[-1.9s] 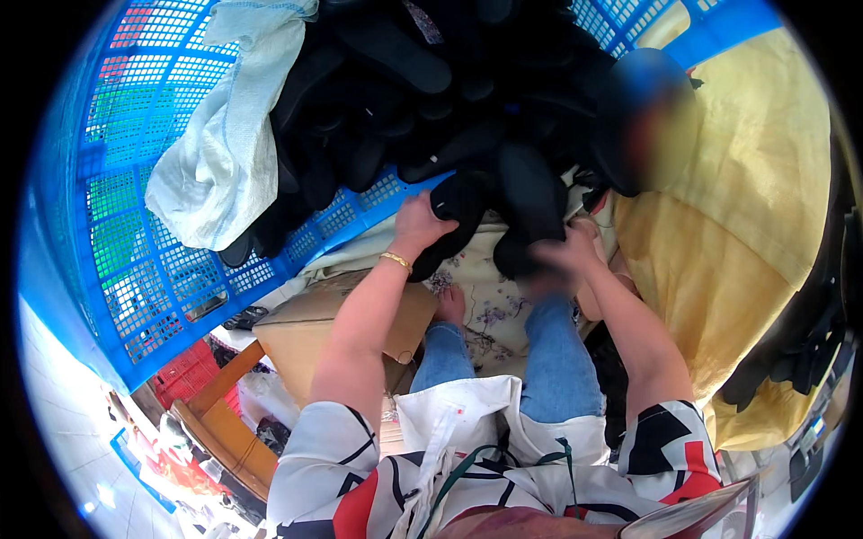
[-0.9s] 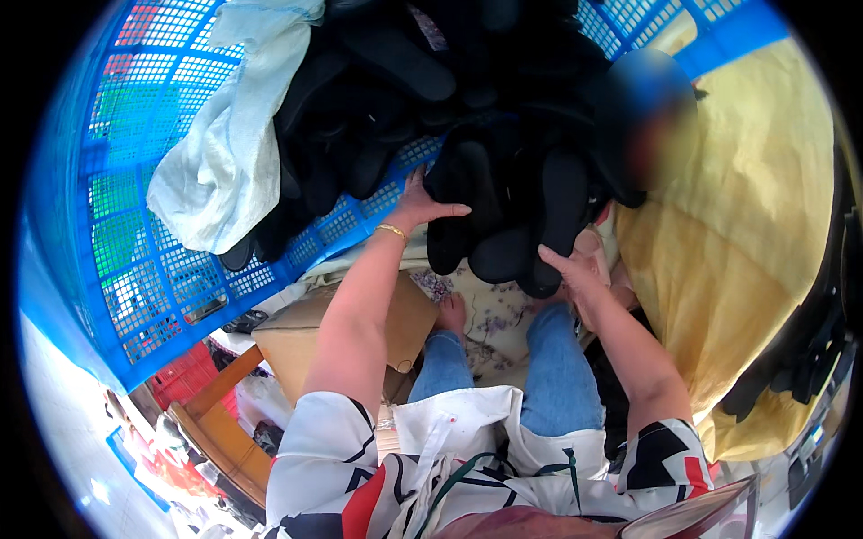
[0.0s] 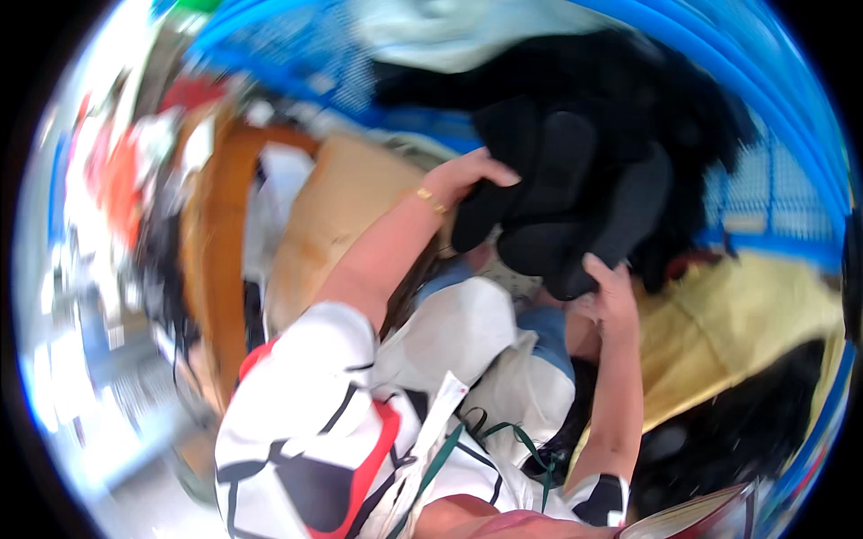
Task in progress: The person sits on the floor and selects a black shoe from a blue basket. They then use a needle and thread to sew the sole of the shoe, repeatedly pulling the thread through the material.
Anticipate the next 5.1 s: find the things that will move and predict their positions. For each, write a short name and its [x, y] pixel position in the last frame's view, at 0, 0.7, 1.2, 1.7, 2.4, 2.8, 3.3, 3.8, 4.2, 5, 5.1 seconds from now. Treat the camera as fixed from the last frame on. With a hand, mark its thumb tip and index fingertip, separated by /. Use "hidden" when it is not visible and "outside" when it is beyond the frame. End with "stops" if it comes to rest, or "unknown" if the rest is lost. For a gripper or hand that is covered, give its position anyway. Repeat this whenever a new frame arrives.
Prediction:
bunch of black shoes: [560, 195] [308, 289] [314, 284] [369, 205] stops
stack of black shoes: hidden hidden hidden hidden [648, 218] [648, 218] [641, 214] [563, 223] [552, 232] [554, 243] [544, 239]
left hand: [513, 181]/[527, 156] [295, 324]/[300, 329] [278, 325]/[292, 319] [252, 328]/[246, 326] [518, 205]/[521, 202] [604, 192]/[598, 190] [609, 190]/[591, 190] [544, 205]/[540, 208] [533, 216]/[529, 221] [536, 234]/[538, 240] [522, 226]/[527, 233]
right hand: [588, 257]/[589, 231] [358, 280]/[366, 239] [350, 262]/[363, 236] [600, 184]/[609, 188] [671, 205]/[694, 206] [667, 198]/[687, 200] [605, 229]/[624, 240] [531, 246]/[544, 252] [644, 211]/[656, 237] [618, 284]/[626, 290] [608, 280]/[625, 285]

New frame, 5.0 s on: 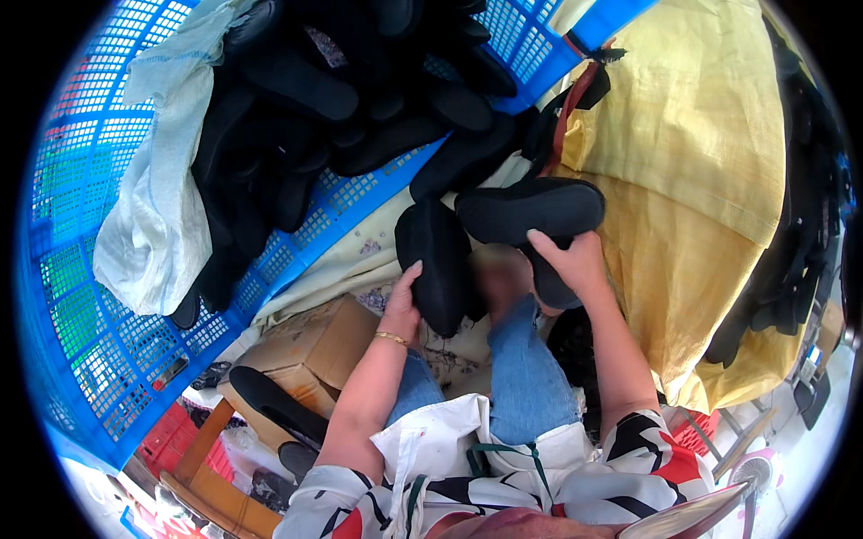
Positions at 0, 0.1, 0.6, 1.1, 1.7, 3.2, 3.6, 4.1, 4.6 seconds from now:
stack of black shoes: [438, 263] [426, 273] [411, 288] [418, 273] stops
left hand: [420, 265]/[432, 258] [401, 277]/[416, 267] [389, 296]/[388, 287] [412, 287]/[396, 281] [416, 285]/[407, 276] stops
right hand: [532, 237]/[549, 220] [517, 250]/[541, 222] [439, 268]/[458, 268] [443, 135]/[439, 96] [460, 156]/[452, 147] [470, 141]/[482, 146] [434, 148]/[489, 139] [444, 150]/[490, 158] [461, 148]/[467, 160]

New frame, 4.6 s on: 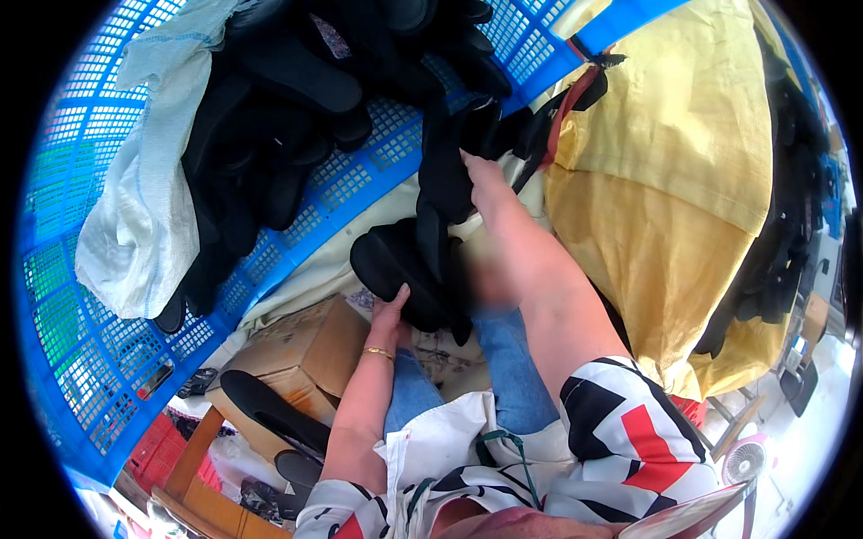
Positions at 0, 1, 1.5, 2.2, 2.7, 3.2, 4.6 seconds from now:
stack of black shoes: [410, 274] [397, 269] [405, 274] [413, 275] [413, 265] [390, 262] outside
left hand: [408, 286]/[396, 278] [410, 275]/[364, 284] [412, 271]/[367, 276] [385, 284]/[376, 282] [384, 287]/[394, 286] [361, 286]/[396, 271] [313, 527]/[291, 525]
right hand: [456, 146]/[460, 159] [419, 301]/[421, 278] [446, 161]/[466, 166] [450, 313]/[462, 282] [461, 276]/[469, 263] [447, 263]/[442, 261] [300, 521]/[278, 473]

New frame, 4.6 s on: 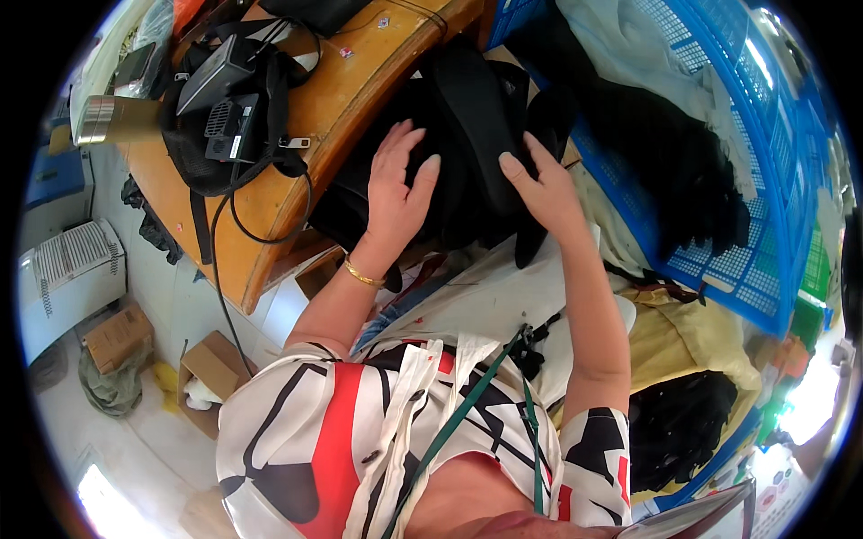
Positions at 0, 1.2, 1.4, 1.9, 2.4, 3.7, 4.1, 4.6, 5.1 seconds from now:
stack of black shoes: [469, 141] [525, 198] stops
black cloth shoe: hidden [626, 220] [604, 192] [432, 222] [440, 247] hidden hidden hidden hidden
small black bow ornament: hidden hidden hidden hidden hidden hidden [532, 344] [562, 347] [560, 364]
needle with black thread: hidden [579, 338] [585, 351] [595, 369] [598, 329] [614, 455] [576, 508] [559, 358] [582, 374]
left hand: [435, 166]/[422, 133] [610, 264]/[615, 242] [581, 260]/[574, 240] [500, 236]/[462, 223] [480, 279]/[454, 266] [545, 332]/[535, 332] [530, 350]/[531, 341] [570, 344]/[565, 336] [556, 355]/[551, 356]
right hand: [506, 157]/[529, 136] [593, 339]/[583, 329] [598, 355]/[591, 344] [596, 375]/[602, 369] [598, 330]/[607, 336] [615, 458]/[618, 453] [581, 511]/[580, 512] [555, 362]/[556, 348] [588, 374]/[573, 366]

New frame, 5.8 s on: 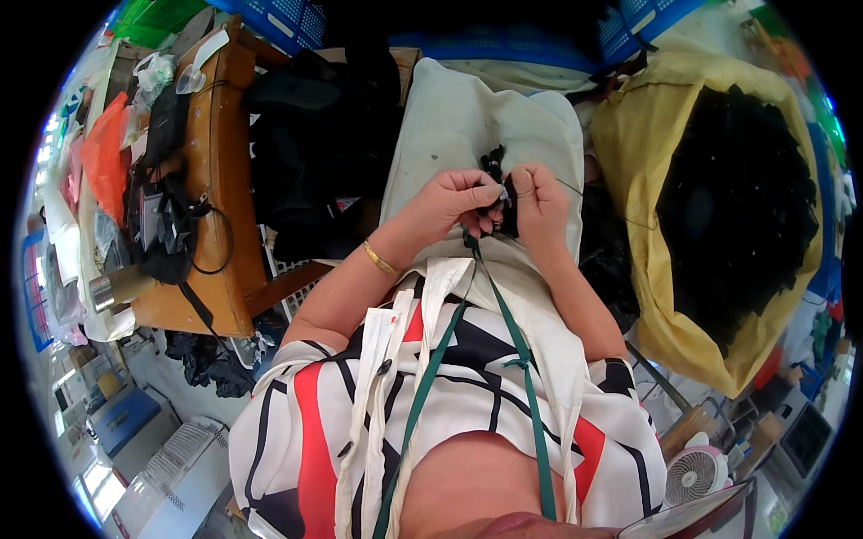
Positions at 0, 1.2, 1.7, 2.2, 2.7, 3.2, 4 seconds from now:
small black bow ornament: [502, 197] [460, 151] [470, 159] [444, 180] [474, 215] [474, 218] [486, 226]
metal thread snips: hidden [496, 183] [495, 180] [474, 230] stops
needle with black thread: [539, 172] [535, 170] [529, 170] [538, 182] [493, 215] [490, 218] [492, 236]
left hand: [492, 185]/[497, 198] [447, 159]/[464, 158] [455, 162]/[468, 168] [464, 189]/[464, 176] [470, 221]/[479, 205] [473, 223]/[480, 208] [483, 242]/[487, 229]
right hand: [515, 168]/[512, 175] [492, 192]/[501, 177] [490, 192]/[501, 180] [545, 182]/[536, 173] [516, 219]/[505, 210] [515, 220]/[502, 214] [499, 237]/[492, 219]

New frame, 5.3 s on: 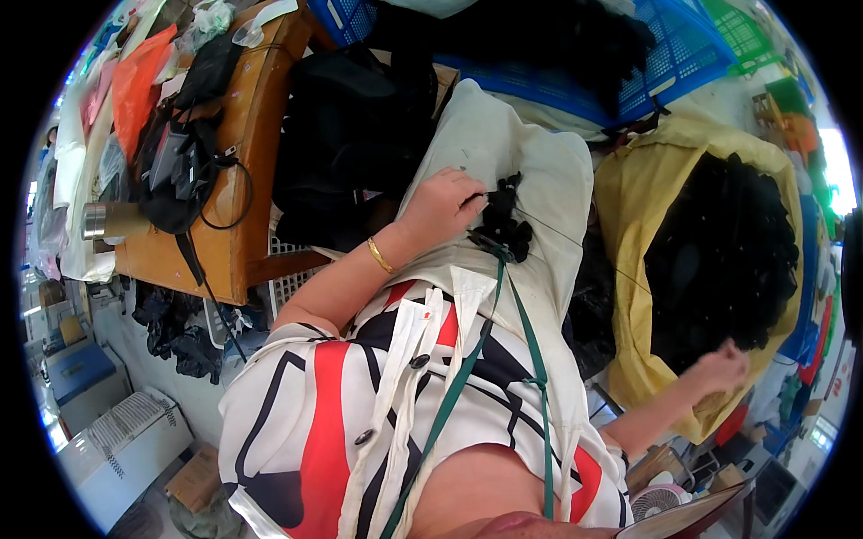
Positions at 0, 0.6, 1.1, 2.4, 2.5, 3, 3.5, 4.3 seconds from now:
black cloth shoe: hidden hidden [346, 143] [471, 194] [471, 195] [470, 194] [470, 195] [464, 199]
small black bow ornament: [475, 199] [527, 217] [557, 216] hidden hidden hidden hidden hidden
needle with black thread: [729, 345] hidden hidden [500, 203] [495, 202] [490, 203] [492, 206] [487, 194]
left hand: [481, 200]/[483, 191] [403, 209]/[403, 202] [396, 181]/[397, 170] [487, 191]/[486, 189] [484, 192]/[483, 189] [486, 194]/[483, 192] [482, 195]/[484, 191] [488, 205]/[491, 201]
right hand: [738, 351]/[740, 350] [521, 221]/[527, 211] [547, 218]/[548, 209] [504, 214]/[499, 214] [499, 214]/[495, 214] [499, 219]/[494, 218] [496, 215]/[495, 214] [498, 190]/[501, 186]

